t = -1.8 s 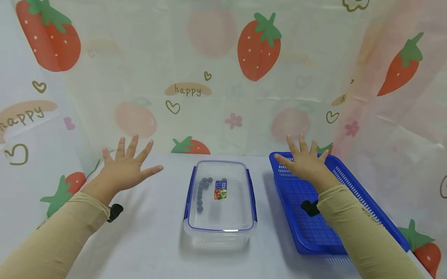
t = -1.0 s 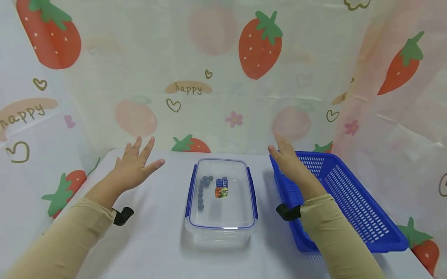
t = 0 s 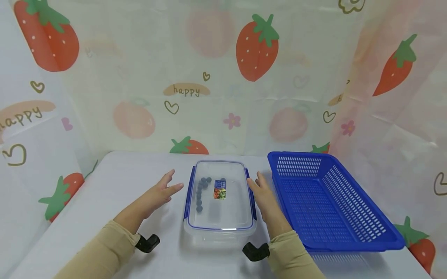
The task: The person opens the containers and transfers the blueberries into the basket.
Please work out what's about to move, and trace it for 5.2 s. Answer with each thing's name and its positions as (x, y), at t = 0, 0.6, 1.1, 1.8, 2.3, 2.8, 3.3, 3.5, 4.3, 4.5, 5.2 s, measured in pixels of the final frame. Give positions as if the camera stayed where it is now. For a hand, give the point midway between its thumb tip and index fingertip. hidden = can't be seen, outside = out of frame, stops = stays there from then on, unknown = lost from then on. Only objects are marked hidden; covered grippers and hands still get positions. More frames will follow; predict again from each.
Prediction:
left hand: (180, 174) (187, 183) (192, 185) (190, 185) (189, 185) (186, 187) (185, 189) (184, 191) (188, 185) stops
right hand: (248, 173) (245, 182) (245, 182) (244, 182) stops

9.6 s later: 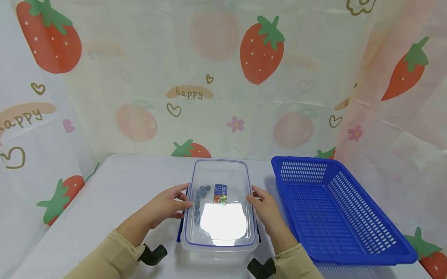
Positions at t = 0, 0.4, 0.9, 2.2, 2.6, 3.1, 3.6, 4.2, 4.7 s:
clear plastic lid with blue seal: (220, 200) (220, 202) (221, 199) (159, 184) (137, 189) (109, 200) (112, 214) (129, 218) (133, 218)
left hand: (192, 190) (192, 190) (191, 187) (128, 181) (105, 187) (78, 200) (87, 211) (105, 217) (109, 217)
right hand: (245, 187) (247, 187) (248, 184) (195, 172) (175, 176) (151, 185) (152, 202) (164, 206) (166, 208)

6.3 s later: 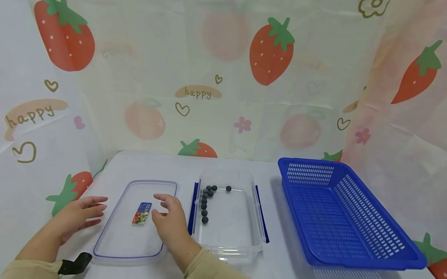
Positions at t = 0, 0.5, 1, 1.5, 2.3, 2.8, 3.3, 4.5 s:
left hand: (114, 200) (122, 186) (140, 176) (176, 182) (199, 197) stops
right hand: (155, 198) (182, 176) (224, 163) (244, 164) (241, 168) (232, 164) (219, 161) (224, 179)

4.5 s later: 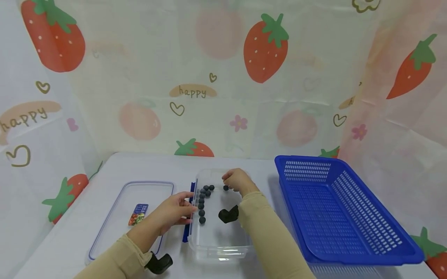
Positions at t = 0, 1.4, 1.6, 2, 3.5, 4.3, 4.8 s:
blueberry: (226, 188) (216, 193) (217, 195) (216, 195) (209, 158) (274, 159) (300, 171)
right hand: (221, 178) (215, 189) (216, 191) (215, 192) (207, 159) (268, 161) (292, 171)

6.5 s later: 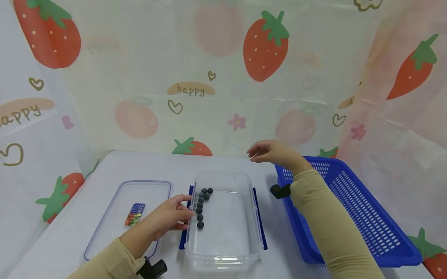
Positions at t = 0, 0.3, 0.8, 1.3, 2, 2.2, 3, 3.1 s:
right hand: (246, 157) (225, 161) (205, 177) (201, 179) (205, 189) (206, 190) (208, 198) (208, 200)

